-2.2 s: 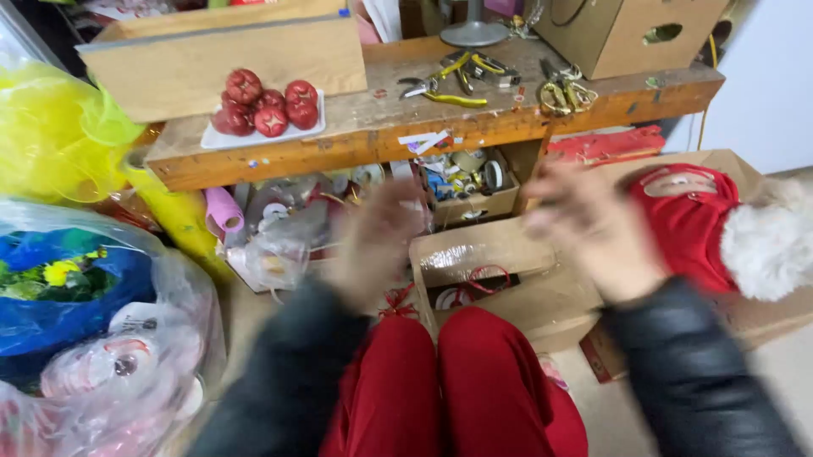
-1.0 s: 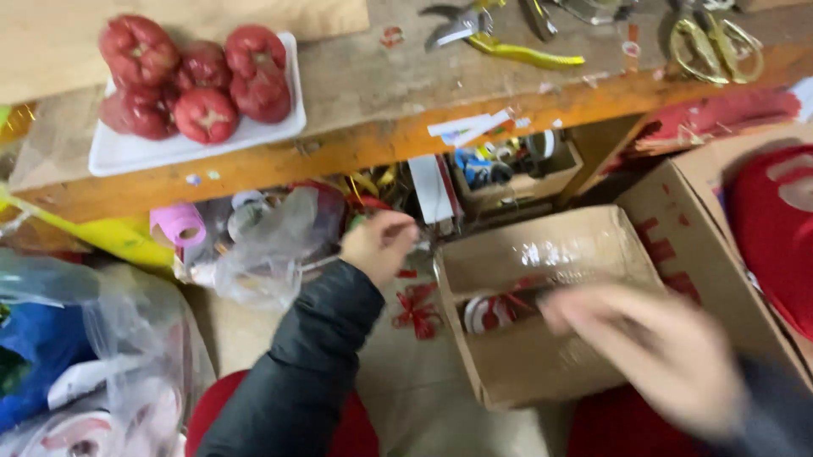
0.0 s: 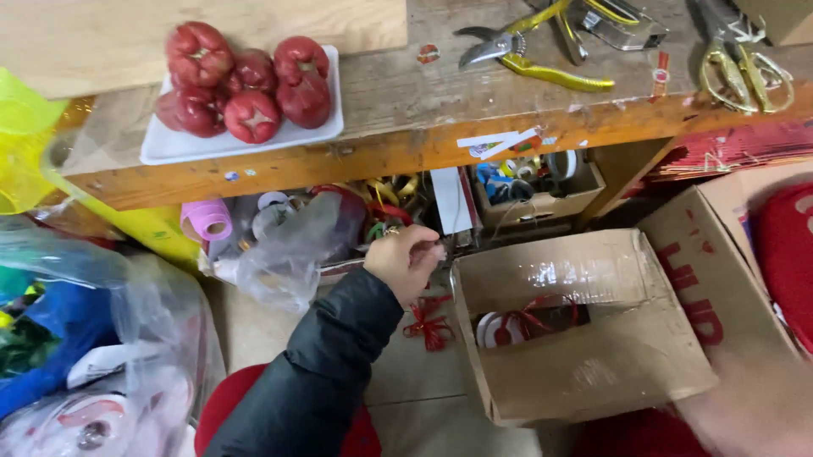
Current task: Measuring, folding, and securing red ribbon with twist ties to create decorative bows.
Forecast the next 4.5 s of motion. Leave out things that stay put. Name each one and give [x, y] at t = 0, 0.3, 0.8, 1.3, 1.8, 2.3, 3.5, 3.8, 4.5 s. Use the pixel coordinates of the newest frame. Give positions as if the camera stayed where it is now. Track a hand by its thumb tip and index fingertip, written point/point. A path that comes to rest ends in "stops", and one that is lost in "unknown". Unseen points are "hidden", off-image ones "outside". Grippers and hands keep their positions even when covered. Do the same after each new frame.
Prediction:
red ribbon bow: [427, 325] [427, 325] [427, 325] [427, 325] [427, 325] [427, 325] [427, 309] [541, 248] [489, 247]
left hand: [439, 252]/[434, 240] [443, 252]/[439, 242] [414, 231]/[413, 225] [418, 232]/[419, 225] [411, 223]/[411, 213] [358, 233]/[358, 226] [405, 251]/[405, 240] [474, 208]/[485, 211] [488, 249]/[489, 249]
right hand: [726, 329]/[702, 310] [624, 359]/[604, 336] [619, 355]/[607, 321] [621, 346]/[608, 320] [538, 367]/[536, 350] [537, 324]/[539, 320] [438, 315]/[432, 310] [598, 274]/[582, 243] [559, 274]/[537, 265]

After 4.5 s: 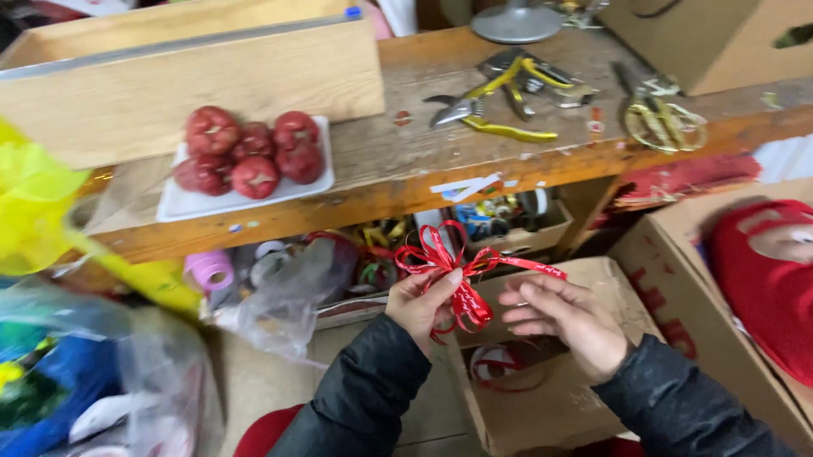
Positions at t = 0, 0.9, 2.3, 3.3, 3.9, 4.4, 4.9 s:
red ribbon bow: [459, 273] [460, 306] [499, 319] [489, 325] [476, 305] [480, 311] [496, 315]
left hand: [459, 275]/[461, 275] [469, 309]/[452, 289] [494, 325]/[477, 302] [498, 323]/[494, 310] [476, 301]/[470, 295] [489, 305]/[480, 310] [501, 316]/[494, 309]
right hand: [521, 293]/[504, 287] [498, 302]/[493, 296] [501, 296]/[505, 292] [490, 328]/[494, 318] [509, 323]/[495, 281] [497, 337]/[496, 276] [520, 294]/[520, 299]

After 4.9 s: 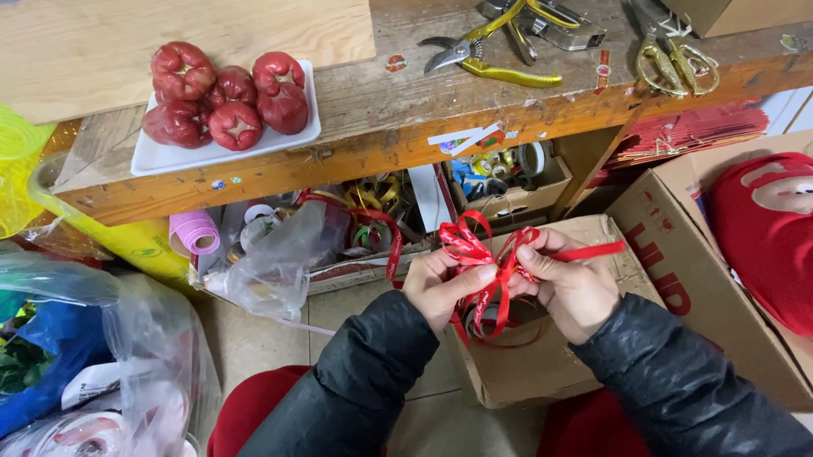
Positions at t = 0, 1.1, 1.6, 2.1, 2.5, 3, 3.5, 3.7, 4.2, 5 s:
red ribbon bow: [498, 267] [505, 266] [501, 267] [492, 256] [500, 259] [497, 268] [459, 306] [394, 354] stops
long red printed ribbon: [511, 340] [511, 340] [511, 340] [511, 340] [511, 340] [511, 340] [511, 340] [511, 340] [498, 324] [558, 232]
left hand: [502, 268]/[494, 262] [503, 268]/[497, 259] [497, 279]/[498, 277] [482, 264]/[481, 250] [497, 275]/[487, 259] [495, 282]/[489, 261] [394, 222]/[374, 211] [382, 222]/[364, 210] [393, 231]/[380, 220] [411, 249]/[411, 236]
right hand: [520, 247]/[520, 253] [518, 249]/[519, 244] [508, 259]/[509, 258] [524, 251]/[524, 209] [513, 265]/[508, 250] [503, 261]/[504, 254] [474, 297]/[480, 265] [509, 273]/[520, 237] [525, 337]/[521, 330] [591, 227]/[582, 209]

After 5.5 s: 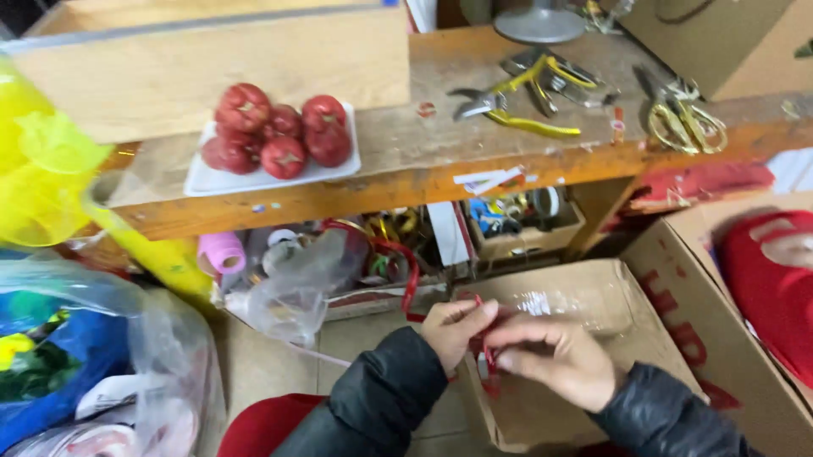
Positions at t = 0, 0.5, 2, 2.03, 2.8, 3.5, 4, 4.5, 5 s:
long red printed ribbon: [484, 340] [475, 316] [515, 306] [516, 306] [534, 299] [511, 309] [493, 297] [499, 299] [502, 300]
thin gold twist tie: hidden hidden [548, 296] [547, 296] [584, 261] [569, 274] [517, 302] stops
left hand: [492, 305]/[506, 315] [495, 311]/[500, 317] [513, 315]/[517, 320] [514, 317]/[517, 323] [501, 321]/[499, 307] [510, 325]/[504, 315] [499, 301]/[492, 295] [505, 303]/[497, 291] [506, 304]/[497, 290]
right hand: [501, 358]/[488, 341] [524, 216]/[520, 207] [553, 296]/[544, 302] [547, 298]/[538, 305] [596, 267]/[577, 273] [586, 270]/[572, 276] [536, 302]/[533, 307] stops

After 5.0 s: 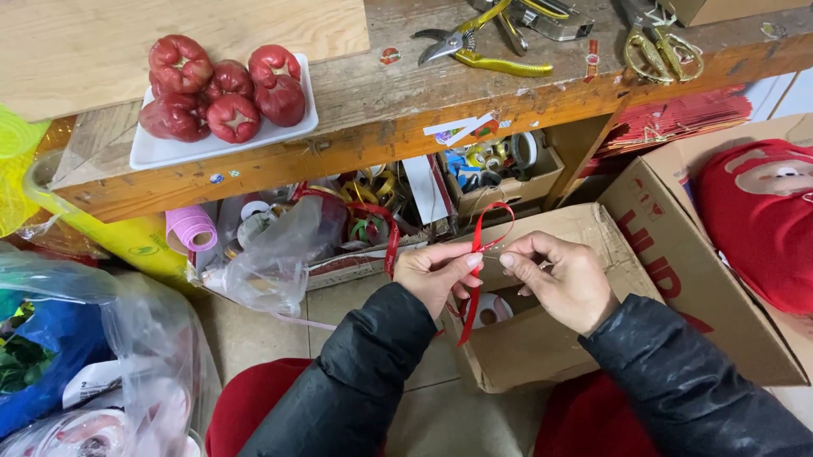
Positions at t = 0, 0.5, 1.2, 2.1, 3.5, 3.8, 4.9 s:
long red printed ribbon: [476, 254] [481, 250] [474, 258] [484, 258] [590, 214] [527, 270] [507, 279]
thin gold twist tie: [493, 255] [485, 260] [481, 264] [489, 262] [644, 168] [568, 318] hidden
left hand: [481, 258]/[472, 244] [475, 258]/[470, 245] [467, 259]/[468, 249] [477, 258]/[477, 245] [479, 288]/[490, 280] [476, 269]/[484, 258] [483, 280]/[487, 248]
right hand: [505, 256]/[506, 262] [499, 263]/[500, 265] [489, 264]/[489, 270] [493, 254]/[486, 253] [607, 203]/[614, 194] [535, 261]/[524, 256] [507, 274]/[501, 269]

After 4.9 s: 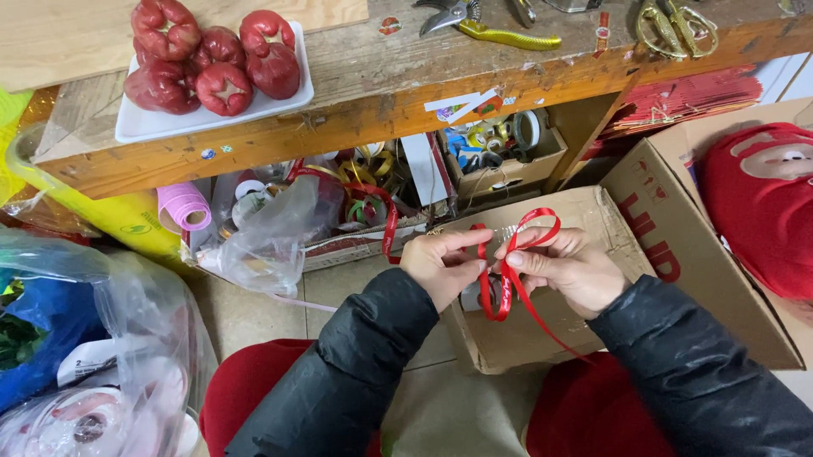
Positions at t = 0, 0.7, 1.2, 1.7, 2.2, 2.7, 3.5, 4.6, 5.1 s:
long red printed ribbon: [508, 263] [498, 261] [563, 300] [567, 262] [567, 237] [516, 252] [511, 251] [536, 231] [576, 233]
thin gold twist tie: hidden hidden [549, 327] [592, 316] [541, 209] [537, 308] hidden hidden hidden
left hand: [483, 264]/[488, 231] [482, 264]/[490, 226] [504, 279]/[523, 309] [446, 236]/[443, 241] [453, 233]/[455, 210] [484, 250]/[484, 220] [484, 259]/[485, 223] [485, 277]/[479, 207] [460, 247]/[475, 241]
right hand: [507, 257]/[502, 252] [486, 254]/[489, 249] [567, 321]/[559, 320] [573, 270]/[576, 271] [564, 236]/[563, 232] [515, 248]/[515, 245] [511, 248]/[514, 244] [538, 214]/[541, 217] [574, 233]/[563, 225]

